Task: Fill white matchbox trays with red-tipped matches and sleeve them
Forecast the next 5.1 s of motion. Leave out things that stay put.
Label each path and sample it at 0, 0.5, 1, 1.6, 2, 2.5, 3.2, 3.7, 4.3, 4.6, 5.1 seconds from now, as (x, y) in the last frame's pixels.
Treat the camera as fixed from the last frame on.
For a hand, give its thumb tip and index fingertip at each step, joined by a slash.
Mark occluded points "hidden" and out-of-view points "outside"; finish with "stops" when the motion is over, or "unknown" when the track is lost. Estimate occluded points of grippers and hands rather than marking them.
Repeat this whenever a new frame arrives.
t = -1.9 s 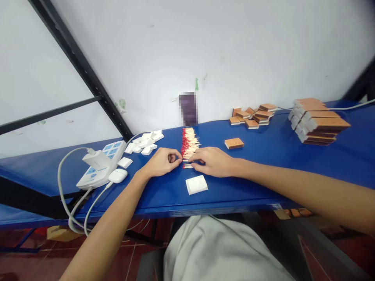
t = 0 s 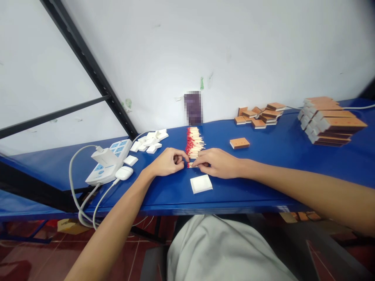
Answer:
right hand: (200, 166)/(191, 169) (200, 165)/(192, 167) (201, 162)/(193, 163) (201, 161)/(194, 160) (202, 161)/(195, 161) (201, 161)/(195, 161) (202, 161)/(194, 163) (201, 161)/(194, 161) (198, 161)/(191, 159) stops

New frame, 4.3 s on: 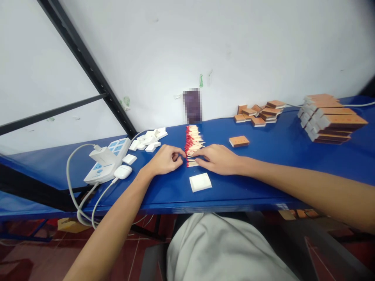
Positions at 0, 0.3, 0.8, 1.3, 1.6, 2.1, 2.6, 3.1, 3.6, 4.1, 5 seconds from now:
right hand: (197, 160)/(191, 158) (197, 160)/(191, 158) (198, 159)/(191, 157) (198, 160)/(191, 157) (198, 160)/(193, 160) (199, 161)/(192, 163) (199, 163)/(189, 168) (199, 163)/(190, 166) (199, 162)/(191, 165) (200, 162)/(191, 164) (198, 161)/(193, 162)

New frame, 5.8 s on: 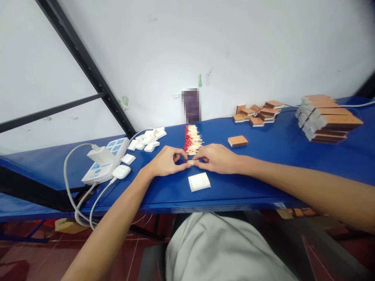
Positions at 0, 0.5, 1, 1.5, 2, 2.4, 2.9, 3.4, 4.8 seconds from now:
small bunch of red-tipped matches: (192, 162) (192, 161) (194, 158) (195, 158) (195, 158) (199, 178) (199, 184) stops
left hand: (192, 165)/(187, 163) (191, 162)/(187, 164) (192, 161)/(190, 159) (193, 160)/(192, 159) (194, 161)/(191, 165) (196, 183)/(193, 190) (195, 189)/(196, 186) (194, 187)/(197, 186) (194, 188)/(201, 185)
right hand: (196, 164)/(194, 164) (196, 162)/(198, 164) (195, 160)/(199, 161) (196, 160)/(197, 158) (200, 163)/(203, 164) (203, 184)/(209, 186) (205, 178)/(205, 182) (203, 181)/(205, 186) (197, 163)/(204, 168)

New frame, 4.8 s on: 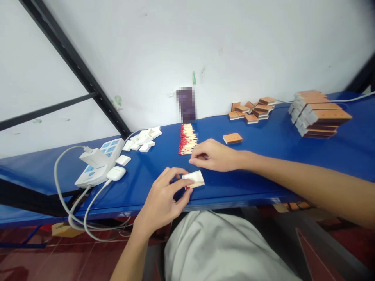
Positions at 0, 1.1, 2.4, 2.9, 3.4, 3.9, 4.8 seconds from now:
right hand: (191, 162)/(199, 167) (200, 151)/(202, 152) (193, 156)/(195, 159) (200, 160)/(199, 162) (193, 160)/(194, 162) (195, 160)/(195, 163) (194, 158)/(189, 157)

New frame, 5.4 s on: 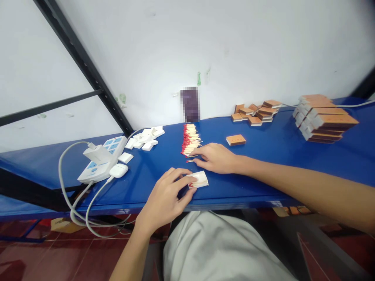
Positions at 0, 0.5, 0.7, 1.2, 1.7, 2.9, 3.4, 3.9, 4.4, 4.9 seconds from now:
right hand: (195, 160)/(189, 158) (195, 160)/(190, 159) (196, 160)/(191, 160) (195, 161)/(196, 163) (194, 161)/(191, 162) (192, 161)/(188, 157) (193, 160)/(191, 159) (195, 159)/(188, 152) (193, 161)/(188, 156) (193, 160)/(191, 158)

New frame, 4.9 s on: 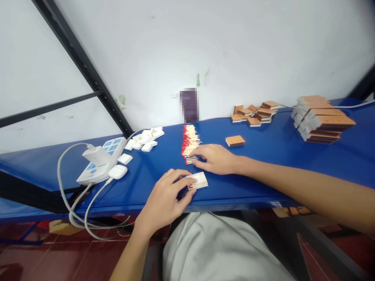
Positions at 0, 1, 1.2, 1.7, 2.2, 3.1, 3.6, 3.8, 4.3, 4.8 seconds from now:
left hand: (193, 189)/(198, 185) (193, 189)/(198, 184) (192, 189)/(197, 185) (193, 189)/(198, 182) (193, 188)/(194, 171) (193, 188)/(196, 176) (196, 193)/(197, 181) stops

